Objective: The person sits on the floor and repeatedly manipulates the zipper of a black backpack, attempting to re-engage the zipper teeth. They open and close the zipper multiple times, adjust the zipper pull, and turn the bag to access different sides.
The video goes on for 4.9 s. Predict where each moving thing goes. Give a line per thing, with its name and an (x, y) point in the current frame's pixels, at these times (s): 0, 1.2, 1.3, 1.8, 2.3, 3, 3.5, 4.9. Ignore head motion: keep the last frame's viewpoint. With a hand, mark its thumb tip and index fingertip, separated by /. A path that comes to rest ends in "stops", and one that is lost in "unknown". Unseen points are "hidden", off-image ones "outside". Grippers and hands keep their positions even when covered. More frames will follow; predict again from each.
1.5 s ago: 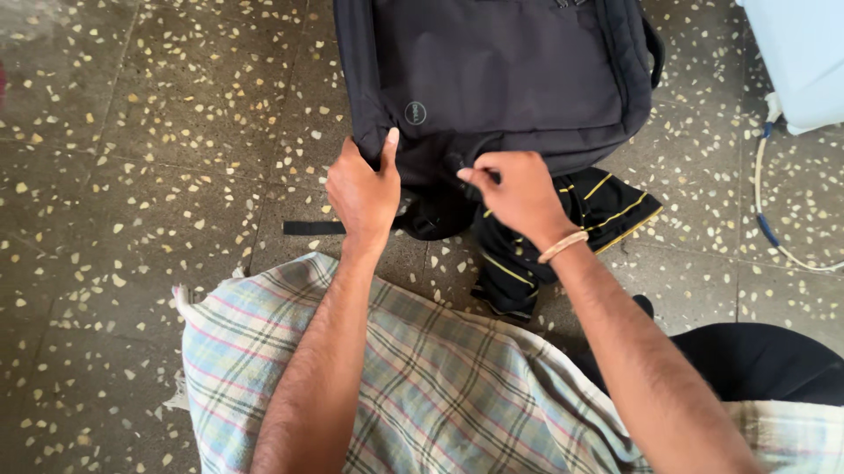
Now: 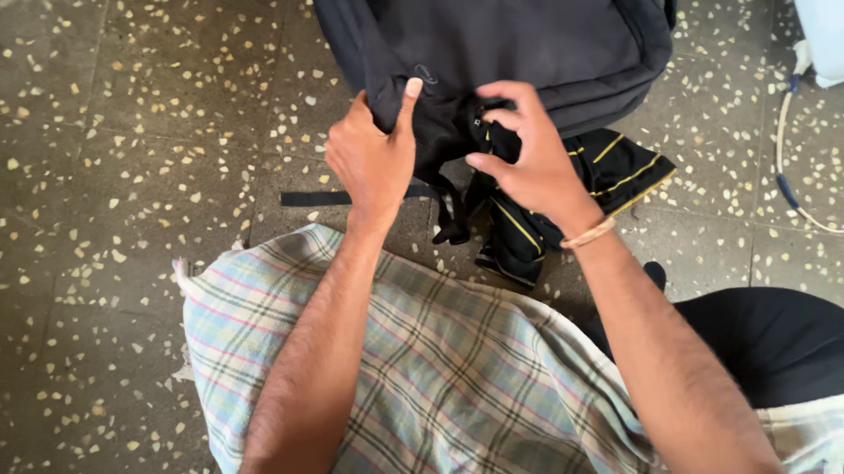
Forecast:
black Dell backpack: (494, 59) (487, 49) (486, 53) (478, 61) (484, 65) (473, 76) (480, 76) (483, 82)
black cloth with yellow stripes: (547, 198) (570, 203) (565, 205) (546, 199) (560, 189) (552, 197) (568, 188) (565, 193)
left hand: (414, 85)/(389, 114) (520, 158)/(510, 172) (515, 159)/(505, 170) (513, 168)/(509, 172) (499, 172)/(505, 175) (509, 168)/(516, 167) (501, 177)/(510, 166) (507, 175)/(516, 164)
right hand: (464, 166)/(481, 95) (529, 173)/(529, 168) (532, 184)/(540, 179) (611, 133)/(615, 111) (519, 169)/(523, 166) (554, 145)/(563, 137) (502, 209)/(504, 196) (527, 168)/(532, 158)

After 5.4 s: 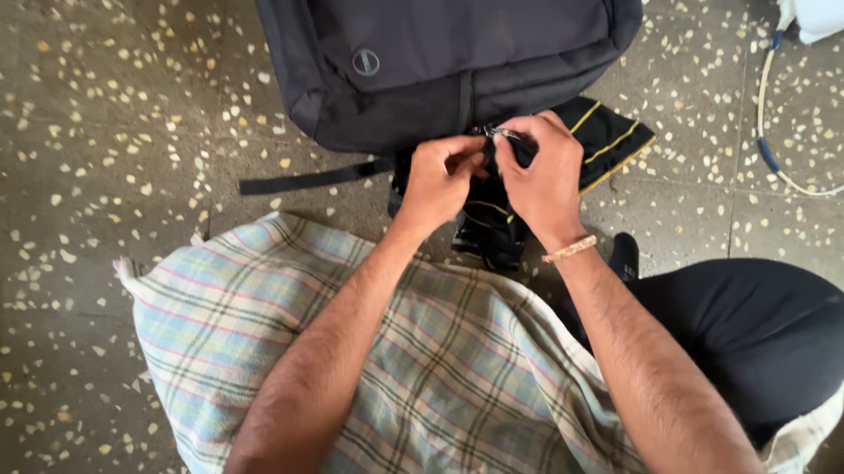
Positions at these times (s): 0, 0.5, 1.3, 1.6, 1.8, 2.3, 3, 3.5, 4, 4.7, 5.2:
black Dell backpack: (446, 55) (452, 61) (449, 71) (451, 70) (453, 72) (454, 68) (441, 67) (441, 66) (440, 70) (449, 63) (440, 63)
black cloth with yellow stripes: (534, 178) (540, 180) (536, 185) (537, 184) (538, 185) (544, 181) (519, 186) (521, 181) (521, 184) (528, 176) (522, 177)
right hand: (498, 147)/(502, 140) (498, 149)/(505, 142) (495, 150)/(501, 144) (498, 150)/(501, 146) (494, 150)/(501, 142) (494, 151)/(503, 144) (528, 133)/(527, 127) (490, 155)/(493, 137) (493, 155)/(491, 153) (484, 160)/(483, 147) (480, 146)/(485, 143)

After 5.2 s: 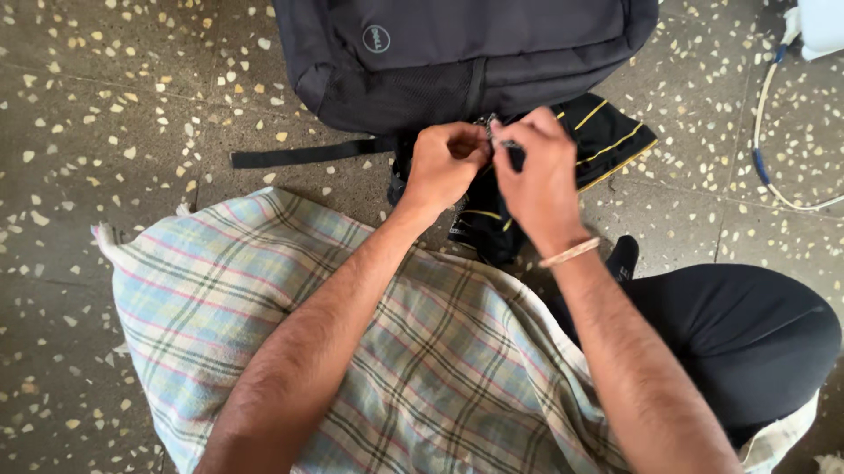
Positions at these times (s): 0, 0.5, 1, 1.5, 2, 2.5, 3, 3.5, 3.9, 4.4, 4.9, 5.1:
black cloth with yellow stripes: (538, 171) (544, 169) (549, 164) (554, 177) (546, 177) (544, 178) (548, 170) (537, 177) (560, 165) (561, 165) (553, 167) (549, 172)
left hand: (483, 151)/(489, 138) (481, 147)/(491, 135) (481, 145)/(496, 134) (481, 135)/(473, 127) (496, 137)/(477, 139) (482, 139)/(484, 127) (468, 157)/(489, 127) (489, 142)/(487, 124) (479, 143)/(485, 130) (474, 142)/(484, 130) (486, 134)/(494, 147) (487, 136)/(496, 138)
right hand: (498, 136)/(504, 133) (502, 150)/(503, 134) (509, 176)/(506, 166) (504, 152)/(493, 119) (515, 158)/(510, 124) (514, 125)/(518, 115) (483, 158)/(494, 151) (523, 127)/(528, 117) (491, 167)/(487, 146) (491, 168)/(502, 116) (495, 146)/(512, 147) (505, 165)/(517, 159)

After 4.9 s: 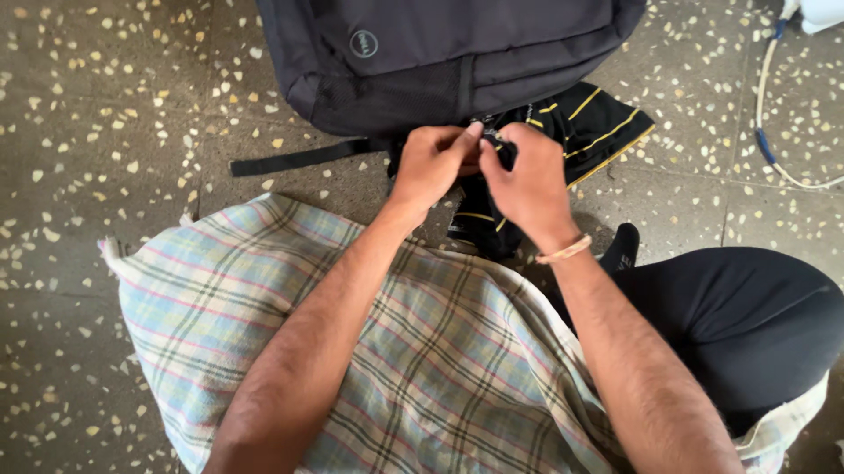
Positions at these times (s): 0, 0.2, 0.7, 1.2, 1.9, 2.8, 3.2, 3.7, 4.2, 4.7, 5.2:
black Dell backpack: (447, 47) (448, 47) (455, 47) (438, 48) (453, 50) (456, 49) (443, 44) (446, 44) (446, 37) outside outside
black cloth with yellow stripes: (541, 161) (537, 165) (535, 164) (531, 160) (521, 174) (546, 165) (526, 169) (537, 168) (528, 170) (526, 163) (473, 173)
left hand: (473, 131)/(482, 144) (474, 134)/(483, 134) (470, 151)/(479, 140) (449, 145)/(474, 130) (476, 141)/(487, 140) (471, 166)/(484, 156) (469, 143)/(481, 148) (472, 142)/(477, 163) (480, 156)/(465, 176) (326, 89)/(269, 73) (291, 53)/(285, 80)
right hand: (481, 143)/(498, 143) (493, 162)/(505, 154) (477, 149)/(473, 137) (479, 182)/(480, 169) (493, 129)/(488, 110) (485, 146)/(488, 141) (502, 160)/(503, 150) (495, 135)/(495, 121) (500, 145)/(493, 131) (430, 167)/(424, 140) (298, 109)/(295, 102)

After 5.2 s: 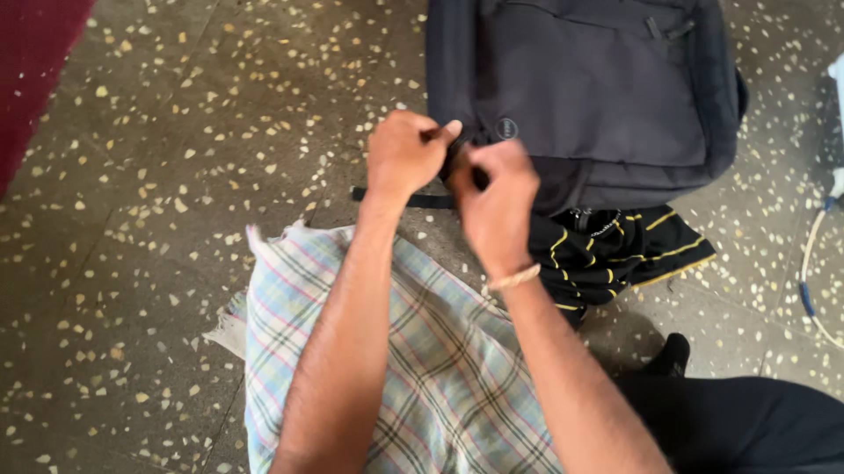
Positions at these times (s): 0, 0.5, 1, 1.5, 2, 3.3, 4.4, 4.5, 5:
black Dell backpack: (580, 95) (574, 90) (570, 92) (571, 88) (595, 96) (623, 80) (587, 81) (580, 82) (576, 83)
black cloth with yellow stripes: (591, 253) (581, 247) (582, 248) (593, 254) (634, 288) (629, 293) (673, 277) (614, 272) (610, 255)
left hand: (457, 123)/(438, 140) (461, 113)/(444, 128) (455, 115)/(435, 127) (496, 151)/(496, 100) (532, 189)/(562, 138) (489, 69)/(457, 74) (514, 175)/(474, 149) (502, 169)/(470, 146) (494, 163)/(464, 145)
right hand: (454, 165)/(456, 159) (433, 186)/(437, 180) (454, 163)/(463, 162) (510, 305)/(498, 290) (606, 306)/(586, 294) (642, 253)/(637, 246) (555, 247)/(552, 233) (601, 215)/(600, 209) (645, 201)/(656, 188)

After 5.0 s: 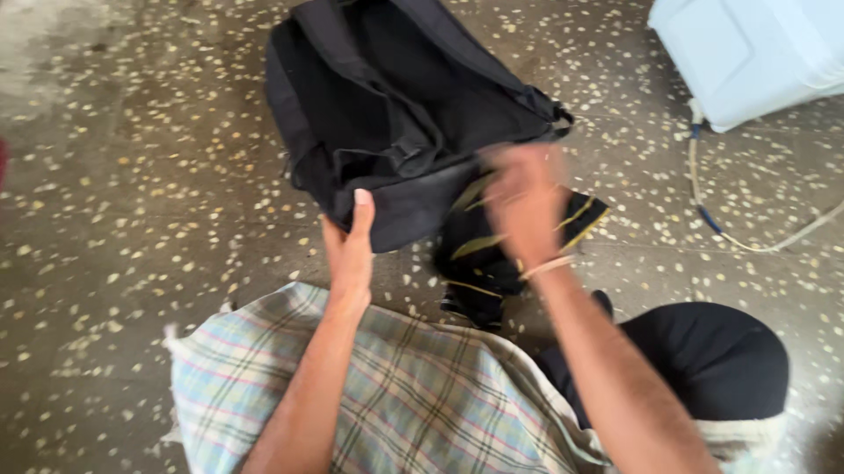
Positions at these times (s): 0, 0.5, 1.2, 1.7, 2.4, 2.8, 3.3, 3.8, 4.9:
black Dell backpack: (409, 112) (415, 117) (410, 119) (407, 120) (412, 124) (410, 124) (416, 127) (419, 126) (433, 116)
black cloth with yellow stripes: (498, 237) (523, 235) (502, 226) (500, 250) (508, 243) (501, 237) (506, 238) (511, 233) (556, 222)
left hand: (362, 196)/(350, 190) (355, 194)/(349, 185) (358, 198)/(352, 189) (346, 197)/(347, 188) (345, 196)/(339, 185) (343, 199)/(339, 190) (350, 200)/(340, 192) (354, 198)/(344, 190) (358, 189)/(355, 184)
right hand: (506, 182)/(509, 169) (401, 248)/(373, 214) (527, 145)/(542, 139) (467, 189)/(474, 140) (474, 180)/(495, 148) (509, 160)/(534, 135) (519, 155)/(547, 139) (532, 153)/(545, 129) (540, 158)/(543, 128)

